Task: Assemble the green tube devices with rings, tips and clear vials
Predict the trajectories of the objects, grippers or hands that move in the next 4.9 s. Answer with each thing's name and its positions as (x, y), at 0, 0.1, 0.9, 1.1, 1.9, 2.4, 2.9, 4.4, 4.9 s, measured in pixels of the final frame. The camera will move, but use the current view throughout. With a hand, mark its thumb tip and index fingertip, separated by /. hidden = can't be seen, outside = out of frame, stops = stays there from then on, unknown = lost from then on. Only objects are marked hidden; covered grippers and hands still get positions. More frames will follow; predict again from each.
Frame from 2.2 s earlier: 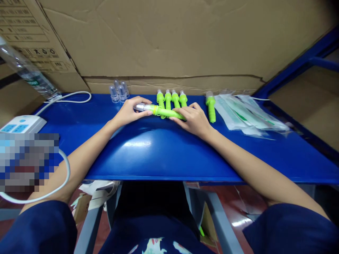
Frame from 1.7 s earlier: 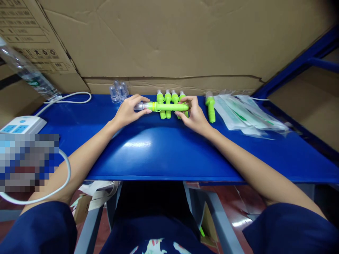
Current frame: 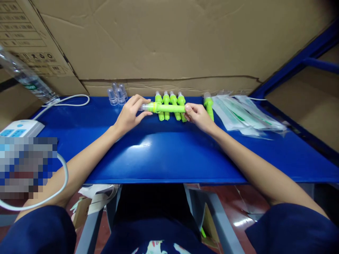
green tube device: (166, 108) (168, 109) (163, 110) (162, 114) (167, 108) (167, 112) (167, 108) (167, 109) (175, 103)
clear plastic vial: (146, 107) (147, 109) (140, 111) (141, 111) (144, 111) (143, 101) (147, 93) (149, 93) (159, 82)
left hand: (154, 114)/(150, 103) (156, 115)/(152, 104) (149, 115)/(147, 108) (149, 116)/(148, 109) (154, 119)/(152, 106) (150, 109)/(138, 87) (145, 101)/(135, 83) (146, 105)/(140, 84) (144, 107)/(144, 93)
right hand: (184, 105)/(187, 117) (186, 101)/(188, 116) (176, 113)/(181, 114) (175, 118)/(184, 120) (183, 101)/(184, 112) (170, 119)/(169, 110) (172, 117)/(170, 110) (173, 113)/(174, 122) (180, 106)/(179, 116)

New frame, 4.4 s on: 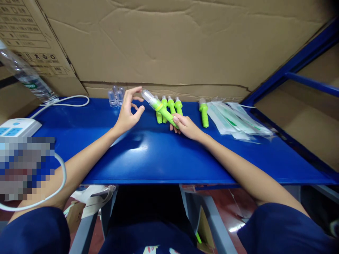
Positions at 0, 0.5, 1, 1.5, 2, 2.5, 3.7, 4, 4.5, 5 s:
green tube device: (166, 113) (173, 107) (194, 100) (191, 112) (193, 112) (192, 110) (183, 104) stops
green tube device: (179, 109) (179, 109) (179, 109) (179, 109) (179, 109) (179, 109) (186, 117) (186, 117) (187, 114) (195, 101)
clear plastic vial: (149, 97) (159, 87) (202, 82) (189, 101) (192, 100) (191, 99) (179, 100) stops
clear plastic vial: (120, 98) (120, 98) (120, 98) (123, 100) (125, 102) (128, 103) (132, 104) stops
left hand: (146, 108)/(141, 88) (143, 110)/(144, 97) (123, 107)/(121, 90) (122, 104)/(121, 91) (123, 106)/(123, 94) (128, 111)/(129, 95) (132, 114)/(129, 93) stops
right hand: (172, 117)/(171, 125) (178, 110)/(176, 119) (186, 100)/(187, 111) (190, 115)/(193, 121) (189, 115)/(195, 117) (185, 111)/(186, 109) (179, 119)/(177, 117) (178, 119)/(177, 115) (179, 117)/(177, 114) (181, 109)/(181, 99)

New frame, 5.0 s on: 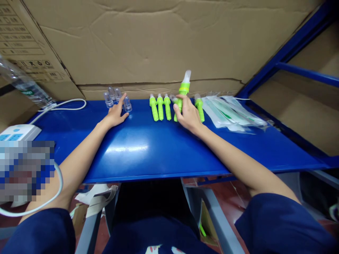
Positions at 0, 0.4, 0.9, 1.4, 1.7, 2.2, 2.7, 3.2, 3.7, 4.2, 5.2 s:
green tube device: (182, 96) (184, 93) (185, 91) (172, 101) (167, 108) (165, 111) (161, 110) (163, 109) (166, 105) (163, 109) (162, 106)
clear plastic vial: (128, 104) (127, 104) (127, 104) (131, 107) (136, 103) (143, 106) (141, 109) (141, 108) stops
left hand: (128, 114)/(125, 94) (128, 114)/(124, 94) (129, 115)/(125, 94) (131, 111)/(129, 99) (138, 105)/(129, 94) (146, 110)/(137, 99) (148, 114)/(142, 108) (144, 110)/(140, 105) (141, 107)/(137, 102) (145, 111)/(141, 106) (143, 108)/(138, 104)
right hand: (175, 106)/(175, 97) (173, 107)/(177, 95) (174, 108)/(176, 94) (176, 112)/(174, 93) (175, 116)/(167, 99) (173, 117)/(168, 102) (167, 114)/(166, 110) (168, 113)/(168, 108) (171, 110)/(172, 105) (167, 114)/(167, 109) (171, 106)/(170, 104)

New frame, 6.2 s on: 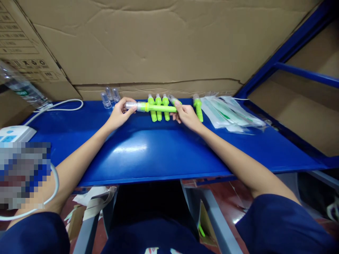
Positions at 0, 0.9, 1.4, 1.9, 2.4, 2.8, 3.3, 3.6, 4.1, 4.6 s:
left hand: (139, 107)/(135, 103) (137, 104)/(133, 105) (135, 102)/(132, 105) (137, 104)/(134, 107) (137, 106)/(135, 103) (140, 105)/(136, 102) (134, 101)/(132, 111) (135, 100)/(130, 111) (136, 100)/(131, 106) (139, 102)/(134, 106)
right hand: (175, 100)/(173, 118) (168, 109)/(169, 101) (168, 108)/(169, 110) (168, 109)/(170, 108) (167, 109)/(172, 121) (171, 102)/(173, 115) (165, 114)/(165, 108) (163, 115)/(167, 114) (165, 111)/(170, 121) (162, 118)/(161, 118)

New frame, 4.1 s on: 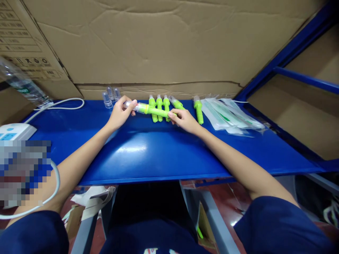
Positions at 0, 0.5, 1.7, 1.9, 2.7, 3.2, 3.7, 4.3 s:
green tube device: (180, 106) (180, 106) (180, 106) (180, 106) (177, 111) (185, 111) (184, 106) (180, 109)
green tube device: (155, 111) (157, 114) (190, 105) (188, 109) (185, 108) (191, 107) (189, 102) (193, 111)
clear plastic vial: (173, 100) (173, 100) (173, 100) (173, 100) (172, 100) (179, 98) (179, 97) (172, 98)
clear plastic vial: (135, 107) (137, 109) (180, 100) (178, 100) (181, 99) (188, 99) stops
clear plastic vial: (108, 100) (108, 100) (108, 100) (108, 100) (108, 100) (109, 100) (118, 102) (123, 103)
left hand: (138, 100)/(133, 106) (141, 103)/(136, 106) (139, 109)/(140, 107) (136, 111)/(139, 109) (110, 101)/(106, 86) (112, 106)/(106, 91) (121, 112)/(118, 93) (124, 113)/(123, 95)
right hand: (167, 112)/(171, 121) (164, 119)/(163, 119) (193, 106)/(196, 110) (188, 110)/(193, 113) (179, 115)/(188, 110) (184, 113)/(194, 111) (179, 107)/(184, 102) (159, 122)/(155, 122)

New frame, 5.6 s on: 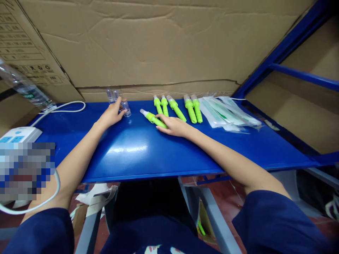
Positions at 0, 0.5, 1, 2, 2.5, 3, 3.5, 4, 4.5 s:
green tube device: (154, 120) (154, 121) (153, 120) (155, 119) (158, 114) (159, 113) (157, 112) stops
clear plastic vial: (126, 108) (126, 109) (123, 108) (131, 113) (134, 107) (135, 107) (138, 112) stops
left hand: (126, 112)/(126, 102) (127, 112)/(126, 103) (127, 110)/(124, 102) (129, 115)/(129, 111) (132, 110)/(132, 106) (133, 110)/(133, 105) (136, 114)/(136, 108) stops
right hand: (157, 127)/(155, 118) (157, 127)/(154, 117) (158, 127)/(155, 117) (158, 126)/(157, 119) (162, 121)/(159, 113) (163, 118)/(159, 110) (164, 116)/(158, 107) (163, 120)/(159, 110) (164, 115)/(161, 108)

